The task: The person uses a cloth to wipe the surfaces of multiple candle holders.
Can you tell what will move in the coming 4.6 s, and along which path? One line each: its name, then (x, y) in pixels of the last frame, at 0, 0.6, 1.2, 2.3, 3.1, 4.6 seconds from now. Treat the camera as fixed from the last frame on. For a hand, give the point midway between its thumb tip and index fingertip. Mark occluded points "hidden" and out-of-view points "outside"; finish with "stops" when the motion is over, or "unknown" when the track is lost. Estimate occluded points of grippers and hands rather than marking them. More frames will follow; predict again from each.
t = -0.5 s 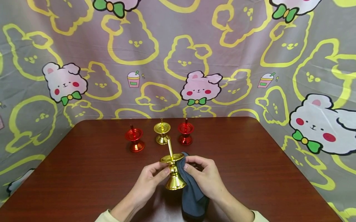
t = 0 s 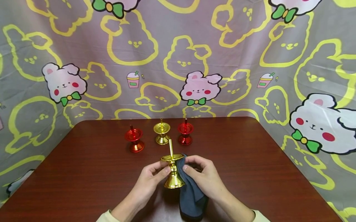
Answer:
gold candle holder: (174, 169) (177, 171) (188, 157) (212, 136) stops
dark blue-gray cloth: (191, 189) (192, 191) (205, 185) (222, 192) (226, 187) (248, 138)
left hand: (172, 167) (178, 171) (190, 156) (211, 136) (211, 135) (118, 150)
right hand: (183, 166) (186, 168) (204, 164) (219, 176) (226, 169) (252, 122)

